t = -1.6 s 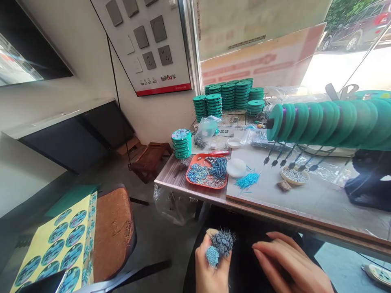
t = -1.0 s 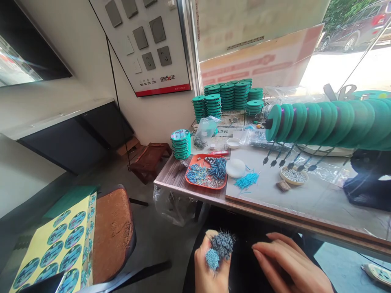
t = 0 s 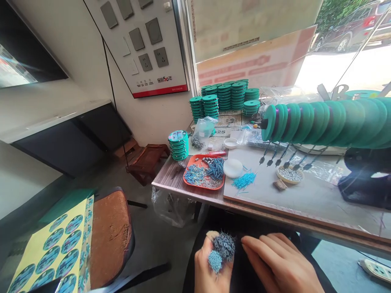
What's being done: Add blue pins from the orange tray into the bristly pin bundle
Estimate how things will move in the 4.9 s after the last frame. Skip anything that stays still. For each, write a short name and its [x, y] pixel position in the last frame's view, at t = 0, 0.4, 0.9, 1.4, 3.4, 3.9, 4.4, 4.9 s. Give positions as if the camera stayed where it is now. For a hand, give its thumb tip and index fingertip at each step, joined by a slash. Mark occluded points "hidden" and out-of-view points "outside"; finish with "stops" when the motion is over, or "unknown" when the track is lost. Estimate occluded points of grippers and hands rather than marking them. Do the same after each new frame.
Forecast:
light blue bristly pin bundle: [214, 260] [212, 259] [209, 258] [207, 259] [162, 166] [219, 233] [223, 238] [224, 240]
dark gray bristly pin bundle: [224, 247] [224, 246] [221, 244] [221, 247] [174, 168] stops
left hand: [231, 252]/[220, 239] [231, 249]/[224, 242] [227, 246]/[212, 236] [231, 245]/[225, 247] [167, 169]/[163, 168] [228, 237]/[227, 238] [235, 241]/[228, 250] [231, 242]/[229, 247]
right hand: [253, 249]/[244, 245] [250, 248]/[246, 255] [250, 248]/[244, 251] [250, 248]/[242, 250] unknown

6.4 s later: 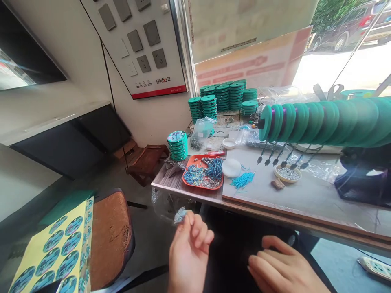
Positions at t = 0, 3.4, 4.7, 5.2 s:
light blue bristly pin bundle: [180, 216] [205, 237] [227, 240] [224, 240]
left hand: [199, 220]/[199, 231] [214, 242]/[221, 245] [236, 240]/[235, 247] [234, 242]/[233, 252]
right hand: [259, 258]/[263, 278] [253, 170]/[252, 175] unknown

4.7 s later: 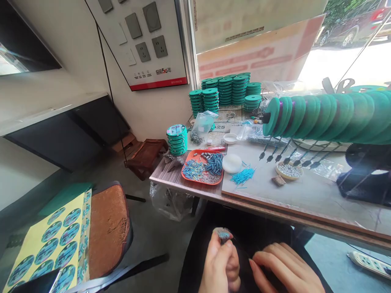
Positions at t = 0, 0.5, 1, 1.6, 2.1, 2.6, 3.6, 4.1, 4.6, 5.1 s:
light blue bristly pin bundle: [224, 235] [221, 235] [221, 235] [230, 247] [217, 234] [221, 229] [221, 233] [219, 232] [224, 238] [222, 230]
left hand: [233, 235]/[231, 242] [232, 237]/[229, 247] [232, 238]/[231, 248] [245, 247]/[241, 256] [219, 229]/[224, 244] [230, 230]/[224, 244] [225, 237]/[220, 231] [223, 235]/[220, 234] [228, 241]/[217, 230] [232, 236]/[234, 242]

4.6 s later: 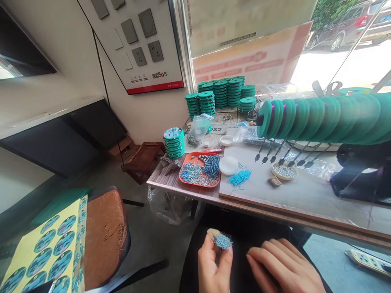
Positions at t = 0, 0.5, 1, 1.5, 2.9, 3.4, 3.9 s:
light blue bristly pin bundle: [222, 242] [220, 234] [213, 227] [217, 228] [198, 163] [204, 195] [208, 229]
left hand: [226, 245]/[215, 234] [230, 241]/[233, 246] [219, 235]/[224, 232] [225, 236]/[222, 231] [197, 168]/[197, 168] [217, 197]/[213, 200] [233, 240]/[222, 227]

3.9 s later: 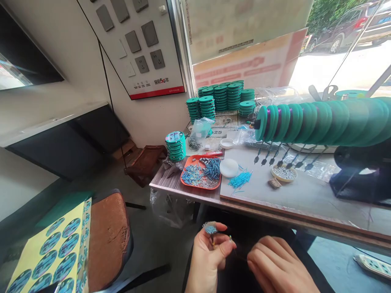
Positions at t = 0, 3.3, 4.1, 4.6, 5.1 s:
light blue bristly pin bundle: [210, 230] [210, 231] [217, 232] [218, 236] [227, 252]
left hand: [234, 240]/[224, 228] [227, 228]/[227, 241] [226, 233]/[225, 244] [221, 237]/[220, 235] [231, 250]/[229, 246]
right hand: [253, 256]/[258, 274] [243, 247]/[240, 253] unknown

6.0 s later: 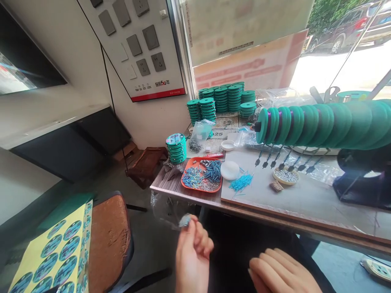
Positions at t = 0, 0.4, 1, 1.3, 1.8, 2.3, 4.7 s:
light blue bristly pin bundle: [185, 221] [217, 237] [220, 238] [222, 239] [223, 239] [223, 240] [215, 234]
left hand: [203, 227]/[201, 227] [227, 235]/[223, 249] [229, 237]/[224, 251] [231, 238]/[225, 252] [232, 240]/[227, 252] [233, 243]/[231, 252] [219, 238]/[219, 234]

